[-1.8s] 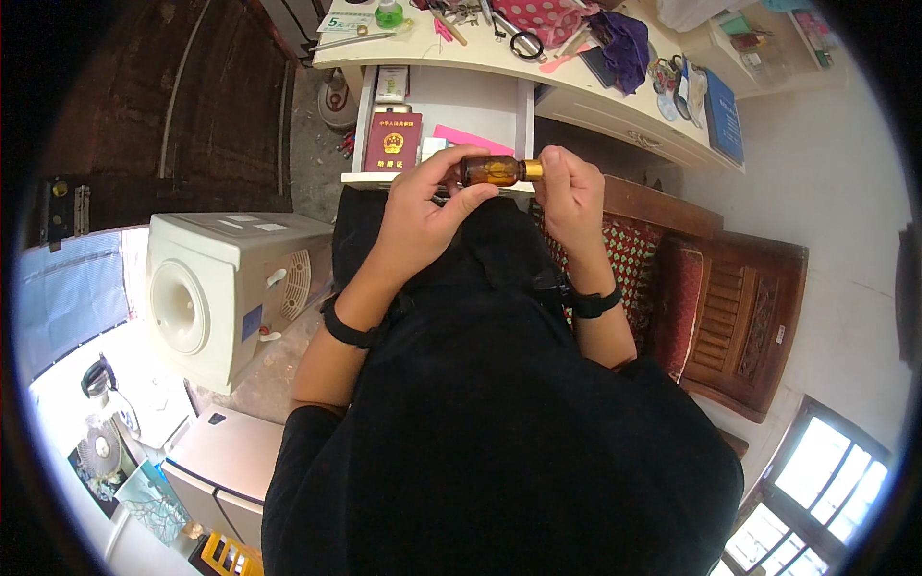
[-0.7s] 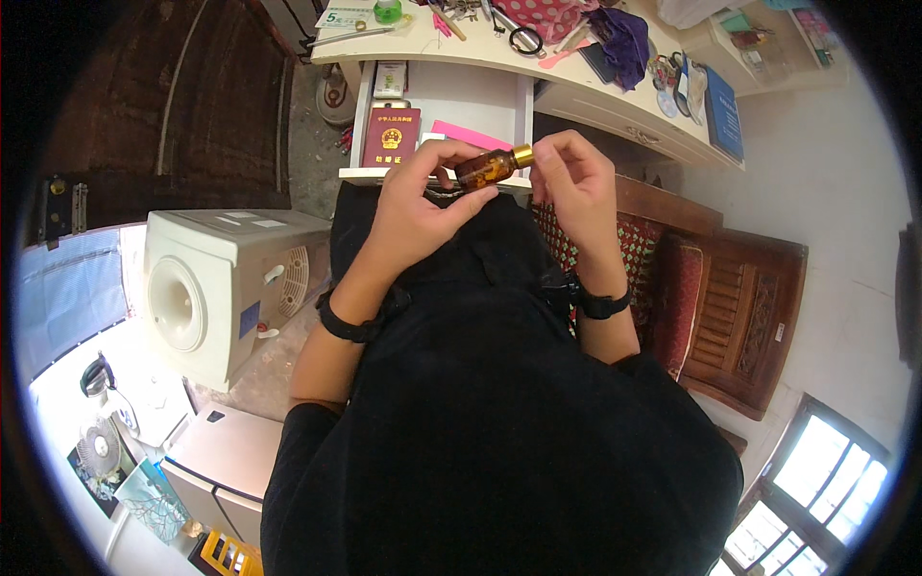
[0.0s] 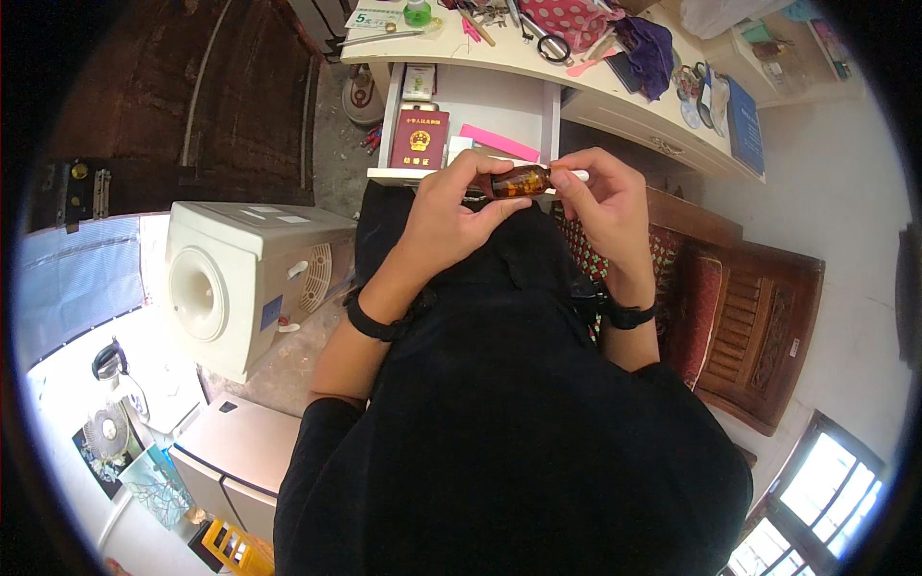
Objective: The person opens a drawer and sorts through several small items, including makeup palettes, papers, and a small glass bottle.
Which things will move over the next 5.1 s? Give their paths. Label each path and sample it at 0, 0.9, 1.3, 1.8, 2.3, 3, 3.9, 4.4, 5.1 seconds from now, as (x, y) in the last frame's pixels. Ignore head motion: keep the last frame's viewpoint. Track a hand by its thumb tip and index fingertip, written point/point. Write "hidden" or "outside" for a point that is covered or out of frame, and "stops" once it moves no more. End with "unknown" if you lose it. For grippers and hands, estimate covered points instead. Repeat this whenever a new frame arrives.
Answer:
amber glass dropper bottle with gold collar: (529, 180) (523, 172) (522, 173) (528, 178) (521, 177) (516, 179) (487, 115) (509, 81) (537, 59)
left hand: (523, 206)/(507, 167) (520, 198)/(503, 163) (519, 198)/(502, 163) (523, 204)/(506, 167) (520, 202)/(505, 166) (511, 203)/(500, 161) (480, 146)/(459, 75) (499, 122)/(479, 29) (544, 107)/(497, 5)
right hand: (554, 173)/(554, 170) (579, 167)/(576, 153) (582, 165)/(576, 157) (576, 162)/(579, 165) (552, 175)/(552, 155) (547, 186)/(548, 174) (498, 172)/(474, 186) (514, 158)/(491, 154) (542, 154)/(534, 154)

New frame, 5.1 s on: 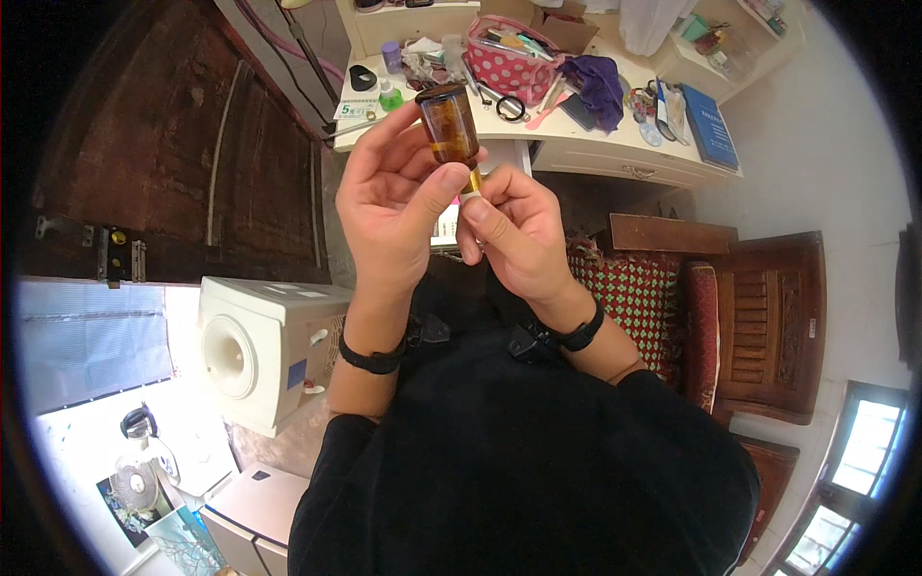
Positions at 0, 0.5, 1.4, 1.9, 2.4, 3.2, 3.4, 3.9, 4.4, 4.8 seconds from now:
amber glass dropper bottle with gold collar: (452, 132) (459, 136) (461, 135) (463, 140) (458, 142) (451, 180) (450, 177) (474, 151) (478, 146) (483, 146)
right hand: (474, 204)/(473, 205) (468, 205)/(470, 203) (469, 204)/(470, 210) (469, 206)/(474, 206) (469, 206)/(471, 211) (503, 197)/(504, 196) (498, 201)/(499, 199) (463, 213)/(467, 219) (467, 207)/(466, 217) (476, 206)/(472, 216)

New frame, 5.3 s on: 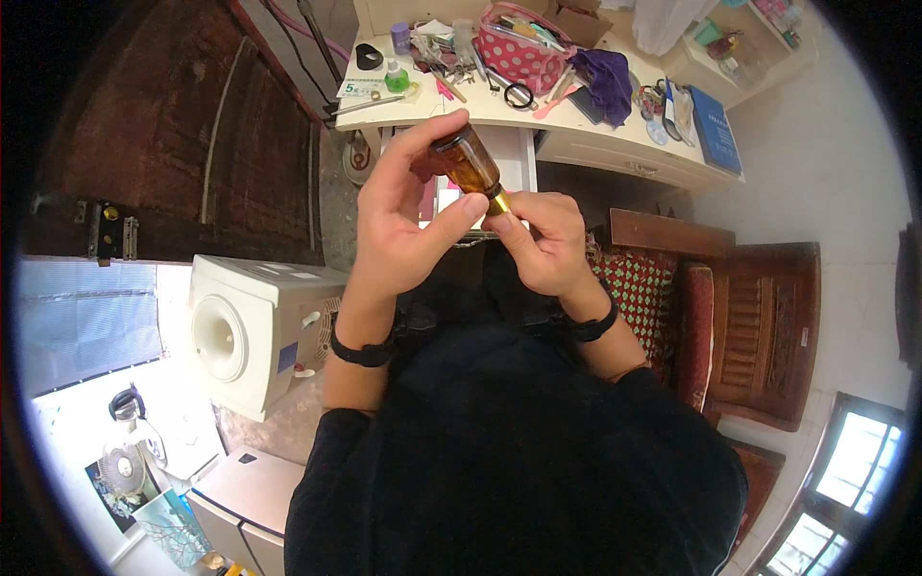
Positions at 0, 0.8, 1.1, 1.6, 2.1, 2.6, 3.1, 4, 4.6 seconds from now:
amber glass dropper bottle with gold collar: (471, 166) (513, 144) (511, 136) (507, 135) (507, 137) (503, 137) (478, 158) (489, 173) (490, 170)
left hand: (482, 199)/(452, 111) (506, 188)/(482, 97) (502, 180)/(471, 88) (498, 177)/(463, 89) (497, 178)/(462, 90) (497, 181)/(454, 87) (485, 182)/(454, 115) (503, 190)/(471, 162) (505, 190)/(470, 167)
right hand: (490, 217)/(493, 223) (496, 210)/(491, 216) (490, 205)/(482, 209) (488, 203)/(479, 206) (486, 214)/(485, 211) (489, 208)/(483, 210) (539, 162)/(525, 154) (521, 149)/(521, 139) (518, 138)/(524, 140)

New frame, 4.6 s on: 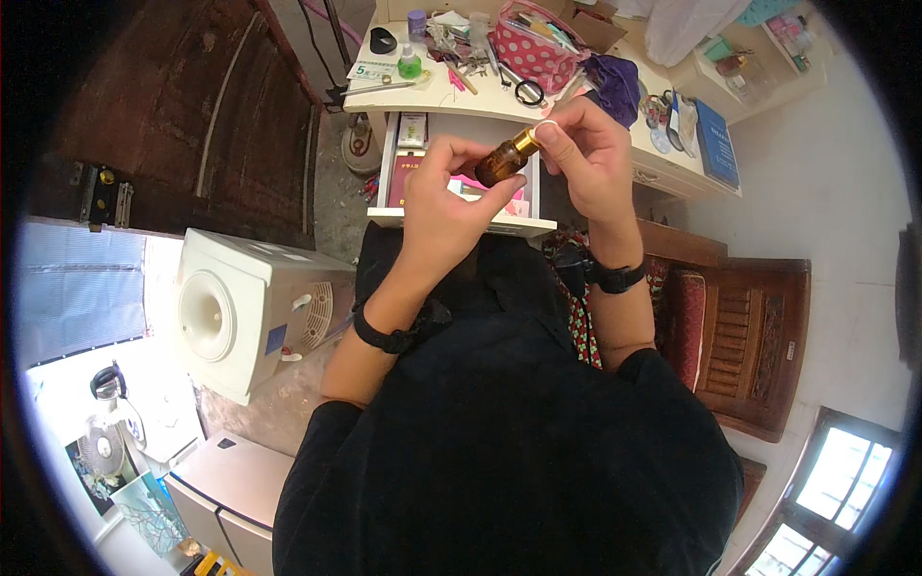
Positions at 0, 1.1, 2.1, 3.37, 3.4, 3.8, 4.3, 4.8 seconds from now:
amber glass dropper bottle with gold collar: (506, 158) (509, 157) (469, 149) (480, 152) (482, 150) (471, 126) stops
left hand: (518, 180)/(485, 154) (521, 181)/(489, 151) (471, 170)/(442, 109) (485, 189)/(468, 131) (484, 186)/(464, 128) (476, 166)/(442, 97) (473, 163)/(441, 95) (467, 161)/(439, 97)
right hand: (538, 130)/(542, 132) (551, 121)/(552, 129) (514, 183)/(507, 177) (486, 209)/(475, 214) (486, 207)/(475, 213) (496, 192)/(480, 194) (497, 188)/(476, 192) (487, 187)/(467, 189)

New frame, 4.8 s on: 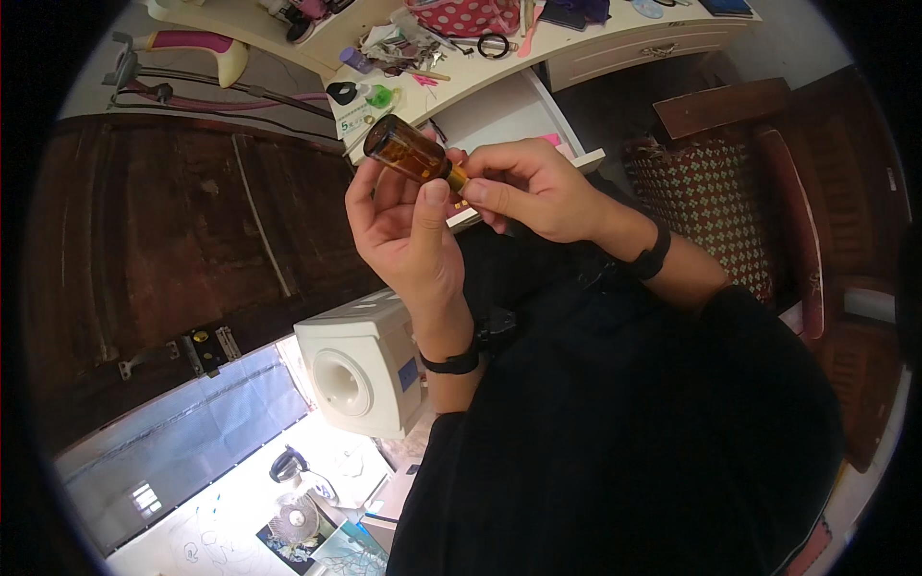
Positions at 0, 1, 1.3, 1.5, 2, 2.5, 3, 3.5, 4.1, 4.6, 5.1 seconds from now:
amber glass dropper bottle with gold collar: (413, 154) (415, 152) (415, 154) (413, 154) (414, 152) (413, 150) (416, 147) (428, 146) (431, 164) (431, 162) (420, 164)
left hand: (433, 184)/(373, 148) (435, 181)/(377, 146) (432, 183)/(376, 148) (430, 182)/(374, 148) (430, 182)/(378, 146) (423, 179)/(375, 147) (431, 177)/(384, 140) (443, 181)/(383, 144) (457, 202)/(390, 151) (456, 200)/(393, 151) (446, 199)/(391, 154)
right hand: (469, 191)/(459, 198) (469, 192)/(461, 200) (469, 194)/(460, 202) (469, 194)/(461, 202) (468, 194)/(463, 203) (464, 195)/(457, 207) (467, 195)/(469, 209) (474, 204)/(486, 201) (481, 212)/(508, 206) (482, 210)/(512, 205) (485, 206)/(488, 202)

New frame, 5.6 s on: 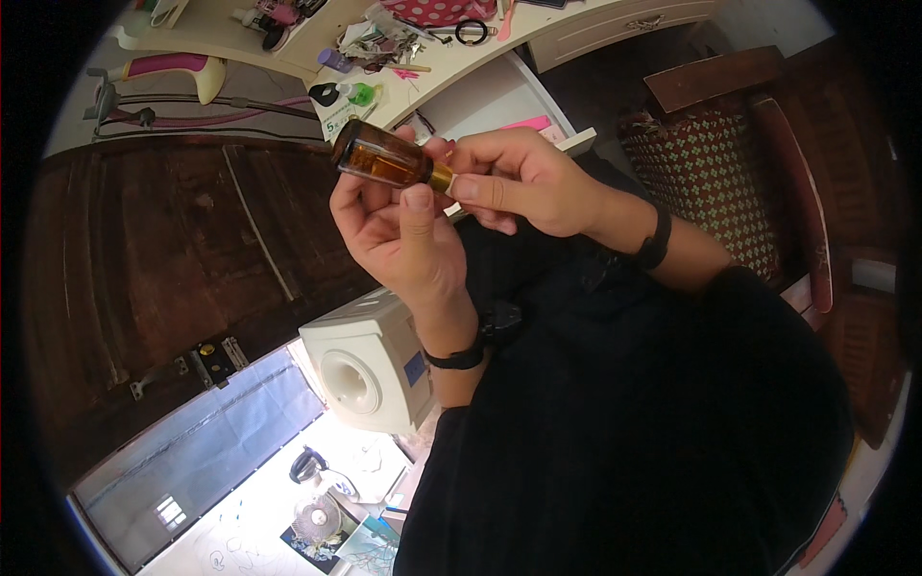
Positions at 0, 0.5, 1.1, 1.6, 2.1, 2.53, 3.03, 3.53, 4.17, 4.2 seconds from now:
amber glass dropper bottle with gold collar: (390, 158) (397, 168) (418, 187) (439, 185) (451, 174) (451, 166) (461, 160) (467, 167) (473, 162) (474, 164)
left hand: (413, 190)/(357, 157) (421, 178)/(344, 160) (450, 188)/(375, 186) (457, 184)/(403, 190) (468, 178)/(418, 176) (468, 172)/(416, 167) (480, 171)/(425, 164) (487, 174)/(430, 175) (496, 174)/(440, 167) (495, 174)/(440, 168)
right hand: (457, 186)/(461, 199) (463, 166)/(467, 179) (468, 151)/(462, 153) (482, 153)/(476, 143) (491, 135)/(485, 130) (498, 122)/(489, 122) (502, 110)/(495, 116) (503, 113)/(496, 115) (507, 105)/(505, 113) (509, 106)/(505, 113)

